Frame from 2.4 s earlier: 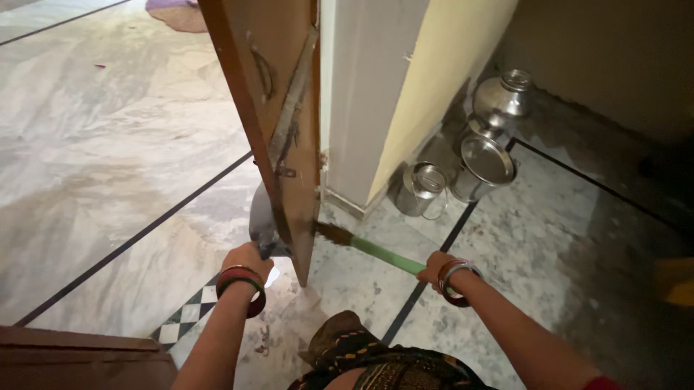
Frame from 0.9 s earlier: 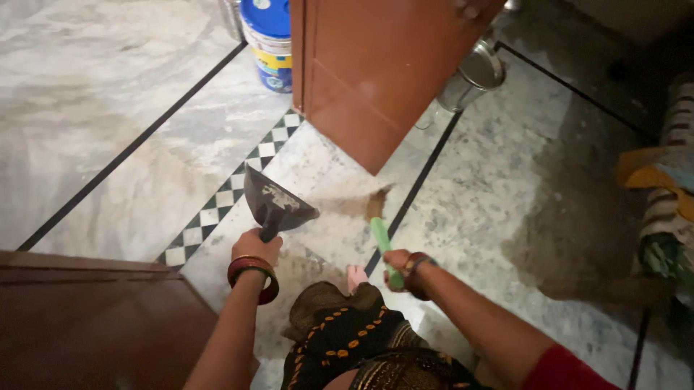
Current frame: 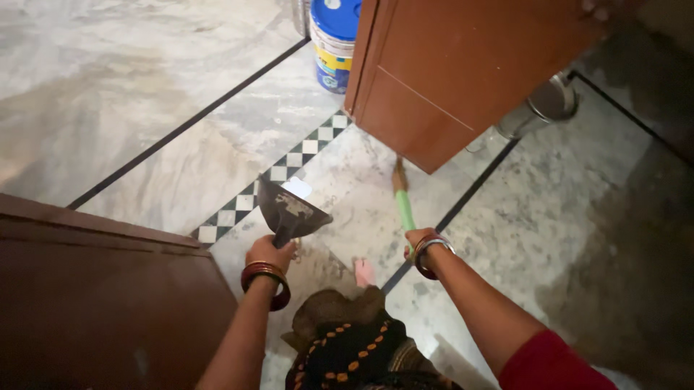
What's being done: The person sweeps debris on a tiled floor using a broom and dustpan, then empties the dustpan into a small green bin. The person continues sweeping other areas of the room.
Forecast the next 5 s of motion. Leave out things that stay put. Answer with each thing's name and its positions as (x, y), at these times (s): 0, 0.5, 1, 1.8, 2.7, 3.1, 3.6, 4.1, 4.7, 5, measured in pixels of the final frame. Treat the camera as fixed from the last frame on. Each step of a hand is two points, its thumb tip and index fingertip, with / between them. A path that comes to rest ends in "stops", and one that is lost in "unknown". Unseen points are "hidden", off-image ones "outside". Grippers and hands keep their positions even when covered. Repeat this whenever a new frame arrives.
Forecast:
grass broom with green handle: (402, 200) (352, 153) (357, 138) (358, 159) (345, 203) (371, 228) (353, 168) (310, 129) (366, 182) (402, 182)
dark grey dustpan: (290, 211) (303, 189) (309, 185) (297, 221) (318, 267) (310, 253) (321, 233) (319, 219) (325, 225) (331, 217)
left hand: (294, 243)/(281, 242) (309, 216)/(296, 220) (318, 215)/(305, 221) (315, 247)/(304, 255) (343, 289)/(332, 299) (338, 270)/(331, 284) (349, 245)/(342, 259) (349, 235)/(344, 248) (352, 239)/(343, 252) (357, 234)/(348, 245)
right hand: (406, 233)/(406, 239) (397, 206)/(402, 212) (407, 185)/(409, 187) (388, 198)/(393, 202) (437, 182)/(431, 171) (433, 177)/(429, 168) (411, 125)/(409, 122) (376, 113)/(385, 109) (426, 130)/(422, 119) (444, 121)/(440, 112)

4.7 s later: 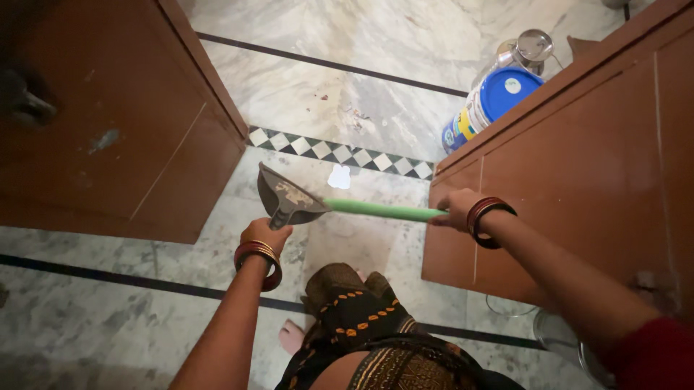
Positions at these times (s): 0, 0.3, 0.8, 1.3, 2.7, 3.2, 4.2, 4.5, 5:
grass broom with green handle: (347, 206) (372, 238) (392, 152) (346, 215) (314, 235) (374, 146) (293, 125) (318, 93) (303, 112)
dark grey dustpan: (287, 198) (298, 199) (307, 195) (295, 193) (277, 210) (283, 203) (248, 152) (235, 130) (246, 101)
left hand: (291, 228)/(277, 230) (297, 229)/(286, 230) (307, 225)/(296, 228) (300, 224)/(288, 226) (287, 240)/(272, 242) (290, 232)/(279, 239) (251, 179)/(241, 186) (237, 153)/(229, 161) (244, 126)/(235, 131)
right hand: (429, 223)/(440, 214) (453, 234)/(460, 226) (454, 184)/(469, 181) (427, 228)/(433, 219) (384, 236)/(390, 228) (420, 187)/(437, 187) (349, 154)/(359, 152) (358, 138)/(371, 139) (356, 149)/(368, 150)

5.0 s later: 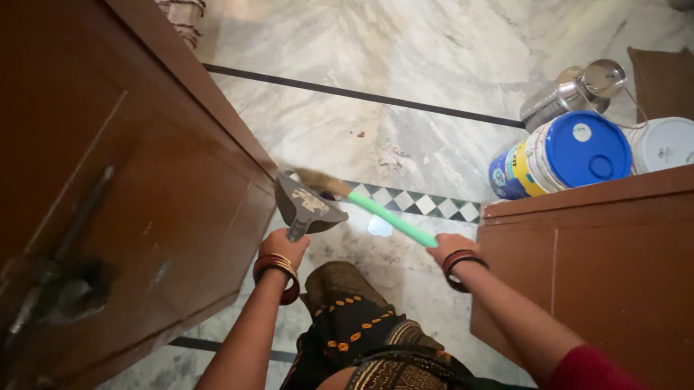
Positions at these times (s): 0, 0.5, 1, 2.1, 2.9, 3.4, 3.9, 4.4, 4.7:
grass broom with green handle: (363, 202) (379, 160) (344, 151) (344, 126) (403, 67) (320, 59) (410, 27) outside (285, 17)
dark grey dustpan: (306, 206) (296, 183) (304, 150) (315, 87) (335, 49) (308, 16) outside outside outside
left hand: (307, 238)/(295, 239) (302, 216)/(291, 218) (309, 183)/(296, 185) (317, 120)/(303, 118) (334, 79)/(321, 81) (312, 42)/(295, 43) (315, 15)/(303, 21) outside outside
right hand: (427, 250)/(438, 246) (429, 226)/(442, 225) (403, 191)/(413, 189) (382, 151)/(390, 153) (433, 130)/(441, 140) (369, 89)/(376, 92) (425, 70)/(436, 85) (367, 38)/(374, 42) (331, 35)/(332, 40)

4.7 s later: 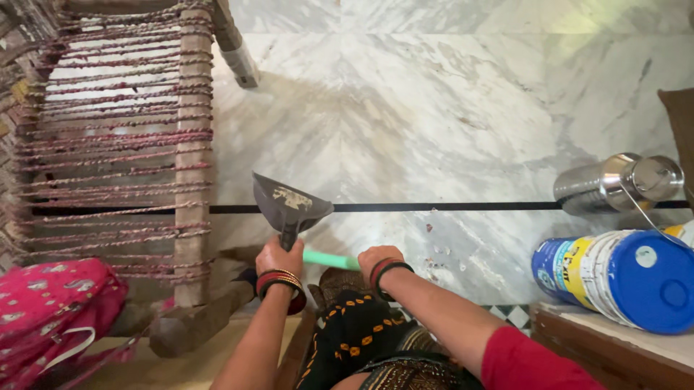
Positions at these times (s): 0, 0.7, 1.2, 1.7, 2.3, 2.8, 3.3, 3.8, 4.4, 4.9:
grass broom with green handle: (312, 257) (435, 160) (462, 149) (459, 137) (469, 133) (425, 266) (356, 311) (420, 221) (359, 298) (384, 186)
dark grey dustpan: (290, 204) (305, 156) (354, 77) (412, 40) (427, 48) (431, 143) (413, 176) (399, 144) (391, 145) (387, 106)
left hand: (300, 241)/(285, 243) (309, 193)/(295, 192) (345, 108)/(333, 106) (393, 65)/(383, 64) (400, 57)/(396, 55) (401, 136)/(399, 131) (381, 161)/(382, 156) (367, 133)/(370, 126) (363, 131)/(364, 126) (357, 91)/(362, 87)
right hand: (370, 274)/(370, 270) (458, 209)/(469, 218) (479, 199)/(482, 209) (462, 198)/(467, 203) (405, 208)/(411, 224) (333, 280)/(318, 294) (304, 293)/(296, 301) (350, 227)/(347, 239) (294, 277)/(291, 288) (324, 180)/(324, 188)

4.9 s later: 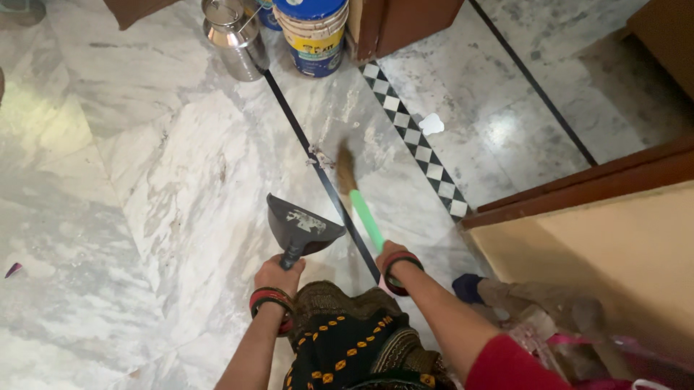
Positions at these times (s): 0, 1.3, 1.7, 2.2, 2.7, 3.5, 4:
grass broom with green handle: (358, 203) (346, 189) (463, 184) (435, 159) (405, 130) (428, 129) (412, 101)
dark grey dustpan: (301, 227) (284, 229) (337, 197) (354, 153) (361, 142) (373, 127) (371, 104)
left hand: (303, 262)/(290, 262) (284, 262)/(275, 263) (333, 227)/(323, 228) (358, 185)/(344, 188) (366, 168)/(352, 173) (377, 154)/(362, 160) (373, 130)/(361, 140)
right hand: (383, 258)/(386, 255) (386, 259)/(393, 253) (470, 238)/(478, 239) (447, 211)/(452, 209) (439, 192)/(443, 185) (448, 176)/(453, 177) (451, 156)/(457, 153)

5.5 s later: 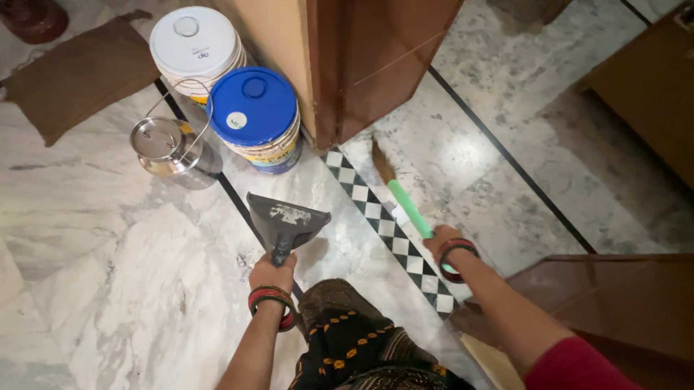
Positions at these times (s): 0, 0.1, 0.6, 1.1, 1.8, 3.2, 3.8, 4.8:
grass broom with green handle: (398, 193) (377, 197) (325, 223) (435, 157) (589, 43) outside outside outside
dark grey dustpan: (285, 221) (283, 226) (269, 214) (379, 146) outside outside (604, 22) outside
brown wooden door panel: (385, 60) (385, 60) (385, 60) (385, 60) (385, 60) outside outside hidden
brown wooden door panel: (607, 303) (607, 303) (607, 303) (607, 303) (607, 303) (607, 303) (607, 303) outside
left hand: (293, 255)/(283, 257) (291, 254)/(267, 244) (282, 236)/(275, 225) (391, 160)/(379, 142) outside outside outside outside
right hand: (425, 241)/(434, 244) (404, 242)/(413, 241) (398, 257)/(395, 246) (499, 154)/(513, 138) outside outside outside outside

